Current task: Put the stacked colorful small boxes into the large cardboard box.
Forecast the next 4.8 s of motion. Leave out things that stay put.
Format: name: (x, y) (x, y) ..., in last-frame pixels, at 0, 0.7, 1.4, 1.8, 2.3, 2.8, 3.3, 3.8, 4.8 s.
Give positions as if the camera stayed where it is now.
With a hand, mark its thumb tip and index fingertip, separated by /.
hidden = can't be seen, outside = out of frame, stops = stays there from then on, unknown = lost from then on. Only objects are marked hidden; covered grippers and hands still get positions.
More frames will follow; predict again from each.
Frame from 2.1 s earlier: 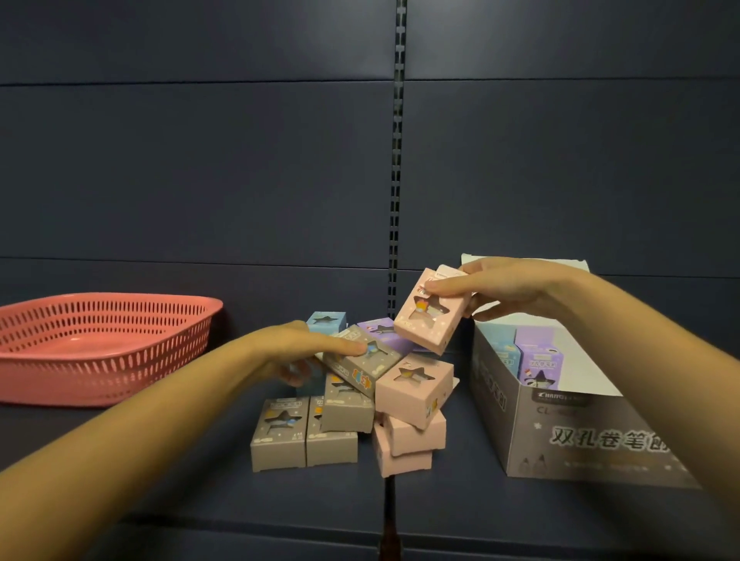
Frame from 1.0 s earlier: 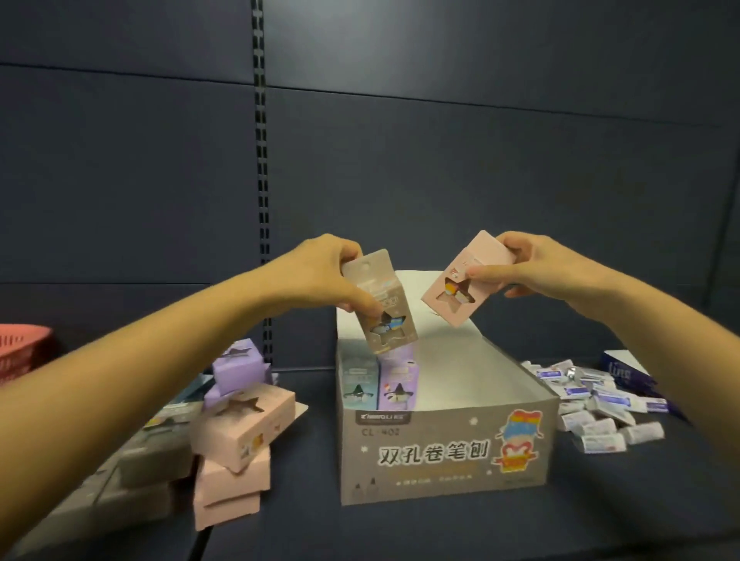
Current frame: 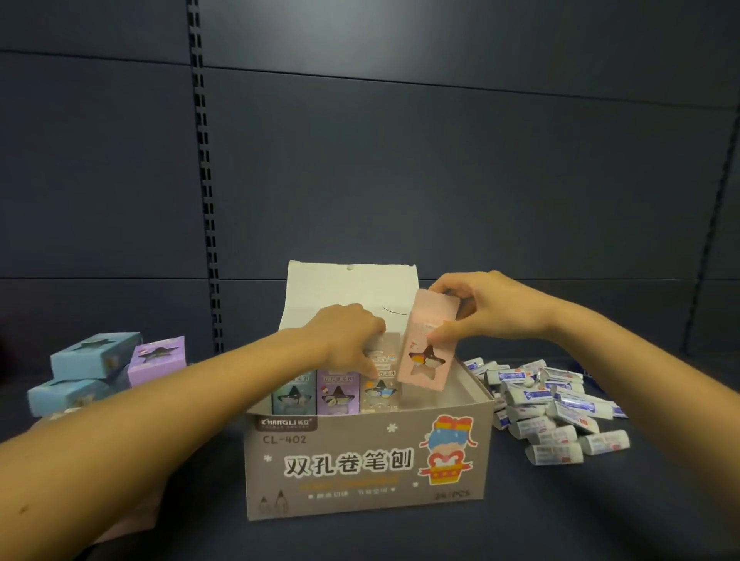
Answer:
pink sharpener box: (428, 344) (420, 381) stops
blue sharpener box: (96, 355) (96, 355) (96, 355) (96, 355) (96, 355) (93, 360) (109, 313) (209, 284) (297, 385)
purple sharpener box: (157, 360) (157, 360) (157, 360) (157, 360) (157, 360) (174, 319) (220, 299) (316, 293) (353, 385)
left hand: (384, 370)/(381, 330) (383, 365)/(379, 339) (320, 303)/(316, 291) (104, 303)/(101, 301) (52, 326)/(40, 334) (116, 323)/(82, 347) (123, 326)/(107, 308) (209, 283)/(215, 268) (293, 391)/(292, 347)
right hand: (424, 334)/(422, 302) (417, 359)/(408, 330) (372, 318)/(365, 306) (242, 308)/(243, 307) (106, 348)/(187, 343) (145, 307)/(198, 299) (180, 301)/(242, 277) (297, 280)/(317, 263) (351, 390)/(351, 350)

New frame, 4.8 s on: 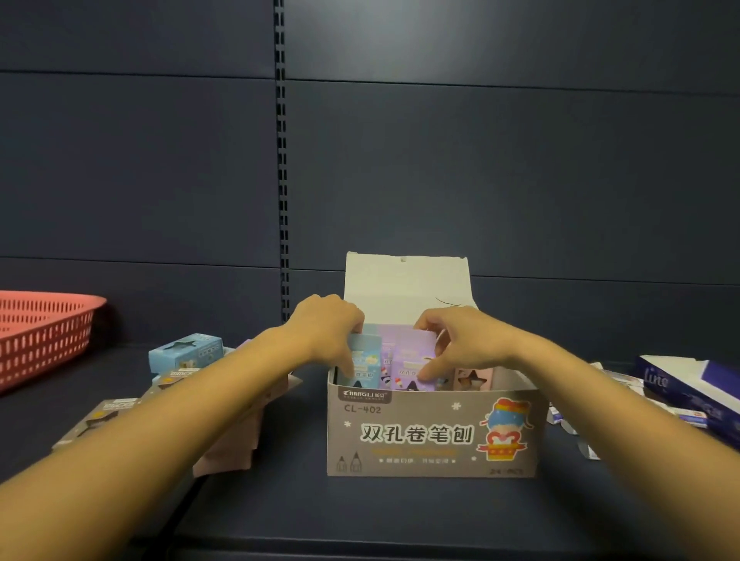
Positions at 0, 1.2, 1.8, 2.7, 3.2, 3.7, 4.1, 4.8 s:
gray sharpener box: (171, 383) (171, 383) (171, 383) (176, 306) (395, 303) (455, 352) (446, 362) (441, 370)
pink sharpener box: (253, 389) (253, 389) (248, 350) (300, 301) (483, 288) (524, 297) (510, 327) (481, 367)
left hand: (359, 368)/(357, 330) (181, 314)/(175, 315) (203, 371)/(166, 387) (189, 314)/(197, 290) (401, 320)/(391, 280) (460, 351)/(444, 318) (449, 365)/(436, 320) (434, 331)/(420, 310)
right hand: (412, 371)/(411, 336) (228, 355)/(284, 366) (223, 333)/(254, 334) (289, 285)/(312, 290) (474, 265)/(490, 266) (522, 277)/(532, 273) (507, 318)/(507, 287) (473, 371)/(460, 334)

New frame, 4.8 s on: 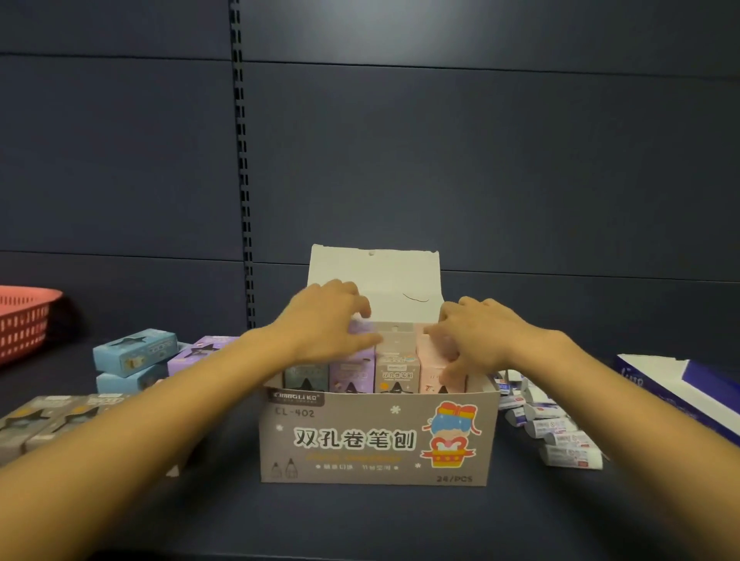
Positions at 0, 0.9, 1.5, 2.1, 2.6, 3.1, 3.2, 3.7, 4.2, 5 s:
blue sharpener box: (135, 350) (135, 350) (125, 353) (161, 280) (305, 302) (301, 357) (303, 363) (302, 366) (296, 370) (296, 370)
purple sharpener box: (200, 354) (200, 354) (195, 315) (280, 281) (379, 299) (366, 348) (358, 356) (346, 365) stops
left hand: (386, 329)/(376, 306) (79, 320)/(79, 320) (112, 324)/(99, 324) (173, 288)/(169, 282) (302, 305)/(305, 284) (293, 379)/(303, 337) (294, 378)/(304, 336) (300, 371)/(306, 328) (263, 300)/(262, 302) (112, 361)/(90, 363)
right hand: (429, 371)/(421, 331) (171, 328)/(214, 334) (163, 309)/(227, 299) (235, 276)/(295, 261) (367, 281)/(391, 265) (359, 346)/(369, 313) (349, 361)/(358, 326) (343, 383)/(348, 342) (330, 349)/(342, 319) (119, 370)/(207, 378)

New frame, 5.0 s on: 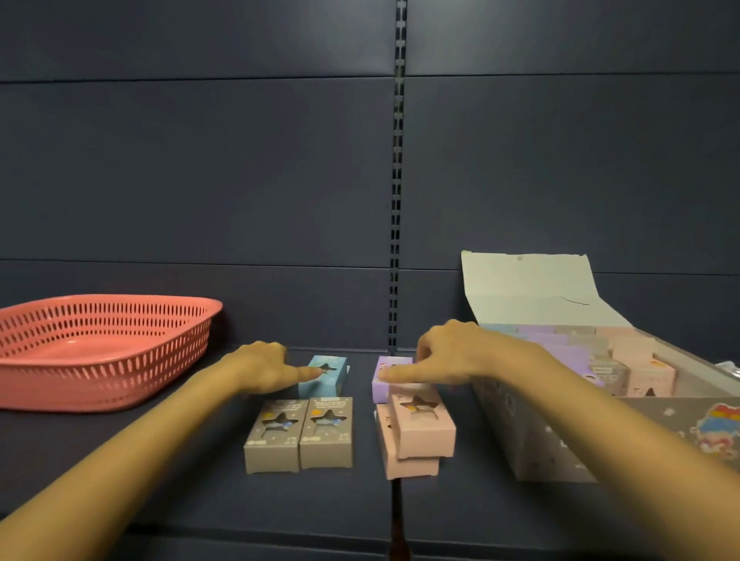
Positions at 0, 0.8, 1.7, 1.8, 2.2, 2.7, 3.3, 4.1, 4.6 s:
gray sharpener box: (276, 434) (246, 437) (323, 331) (387, 301) (647, 310) (650, 354) (615, 362) (619, 376) (619, 376)
pink sharpener box: (421, 419) (384, 358) (555, 309) (603, 298) (720, 298) (736, 317) (691, 348) (661, 374) (661, 374)
left hand: (321, 365)/(283, 367) (288, 409)/(249, 419) (328, 305)/(292, 280) (391, 277)/(350, 252) (664, 291)/(623, 271) (686, 374)/(636, 333) (635, 374)/(617, 337) (589, 314)/(572, 296) (352, 329)/(344, 329)
right hand: (375, 375)/(425, 381) (346, 362)/(386, 329) (511, 297)/(532, 288) (562, 285)/(574, 274) (681, 282)/(674, 269) (709, 292)/(702, 277) (684, 336)/(678, 300) (640, 338)/(615, 315) (490, 323)/(473, 319)

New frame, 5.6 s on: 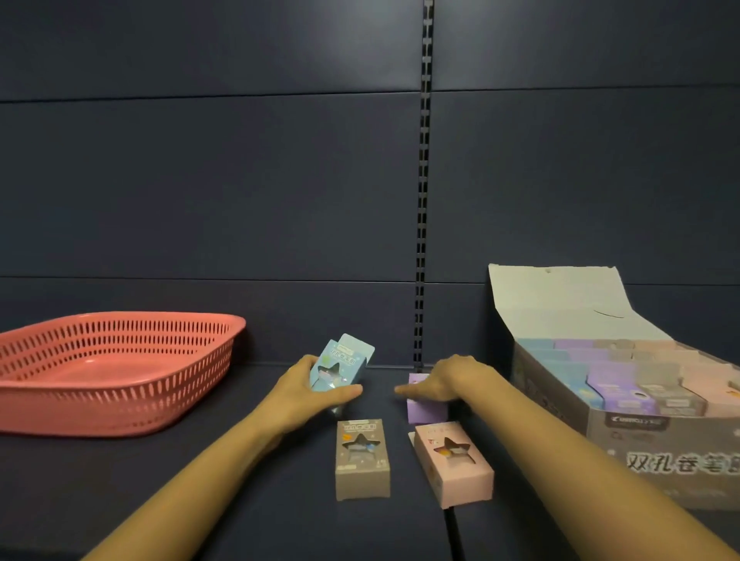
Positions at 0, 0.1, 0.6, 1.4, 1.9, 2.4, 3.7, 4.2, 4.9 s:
blue sharpener box: (339, 368) (334, 365) (359, 306) (630, 359) (602, 381) (584, 388) stops
purple sharpener box: (425, 401) (424, 399) (435, 291) (704, 332) (697, 354) (647, 388) (636, 395) stops
gray sharpener box: (362, 458) (362, 458) (362, 458) hidden hidden hidden (357, 431) (348, 380) (670, 317)
pink sharpener box: (453, 463) (453, 463) (453, 463) (453, 463) (453, 463) (453, 463) (453, 463) (425, 410) outside
left hand: (360, 387)/(336, 365) (352, 381)/(332, 365) (366, 309)/(361, 284) (647, 355)/(615, 327) (612, 400)/(591, 367) (589, 400)/(568, 366) (380, 425)/(334, 412) (368, 362)/(356, 355) (684, 317)/(641, 280)
right hand: (397, 388)/(436, 379) (396, 389)/(427, 383) (402, 297)/(431, 288) (703, 322)/(699, 284) (702, 339)/(684, 305) (665, 409)/(626, 368) (426, 429)/(477, 436) (394, 432)/(431, 380) outside

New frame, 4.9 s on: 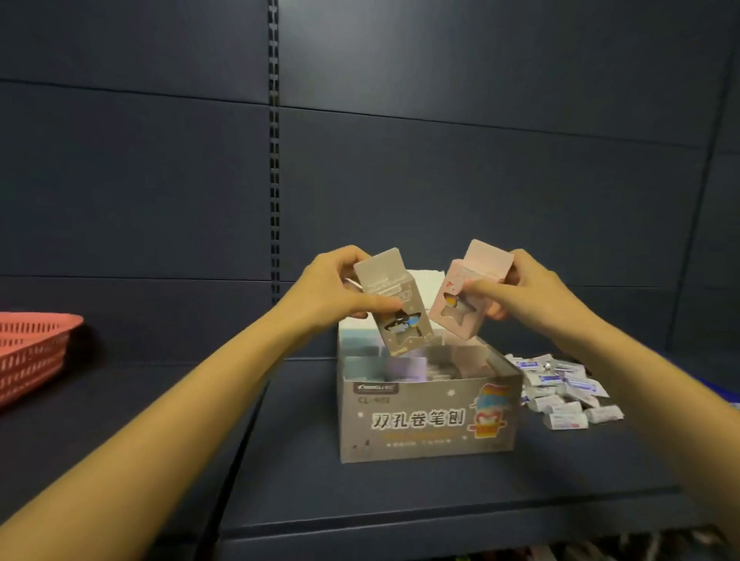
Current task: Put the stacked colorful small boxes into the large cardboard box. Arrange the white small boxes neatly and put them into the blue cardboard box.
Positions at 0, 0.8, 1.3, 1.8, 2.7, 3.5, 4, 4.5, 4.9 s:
gray sharpener box: (395, 304) (441, 365) (441, 367) (444, 368) (443, 368) (443, 368) (443, 368) (443, 368) hidden
pink sharpener box: (469, 291) (503, 318) (507, 344) (486, 365) hidden (501, 364) (501, 364) (501, 364) hidden
small white eraser box: hidden hidden hidden hidden (598, 384) (603, 379) (623, 352) (681, 344) (671, 339)
small white eraser box: hidden hidden hidden hidden (537, 379) (537, 379) (542, 376) (610, 345) (613, 350)
left hand: (400, 304)/(384, 276) (437, 371)/(442, 351) (431, 366)/(437, 353) (452, 361)/(433, 354) (570, 333)/(564, 329) (550, 371)/(541, 365) (554, 375)/(542, 368) (630, 352)/(618, 342) (629, 349)/(619, 342)
right hand: (461, 279)/(482, 265) (503, 310)/(506, 283) (509, 347)/(480, 316) (487, 357)/(467, 343) (621, 357)/(604, 363) (593, 381)/(621, 381) (614, 358)/(596, 340) (663, 346)/(666, 339) (663, 334)/(649, 333)

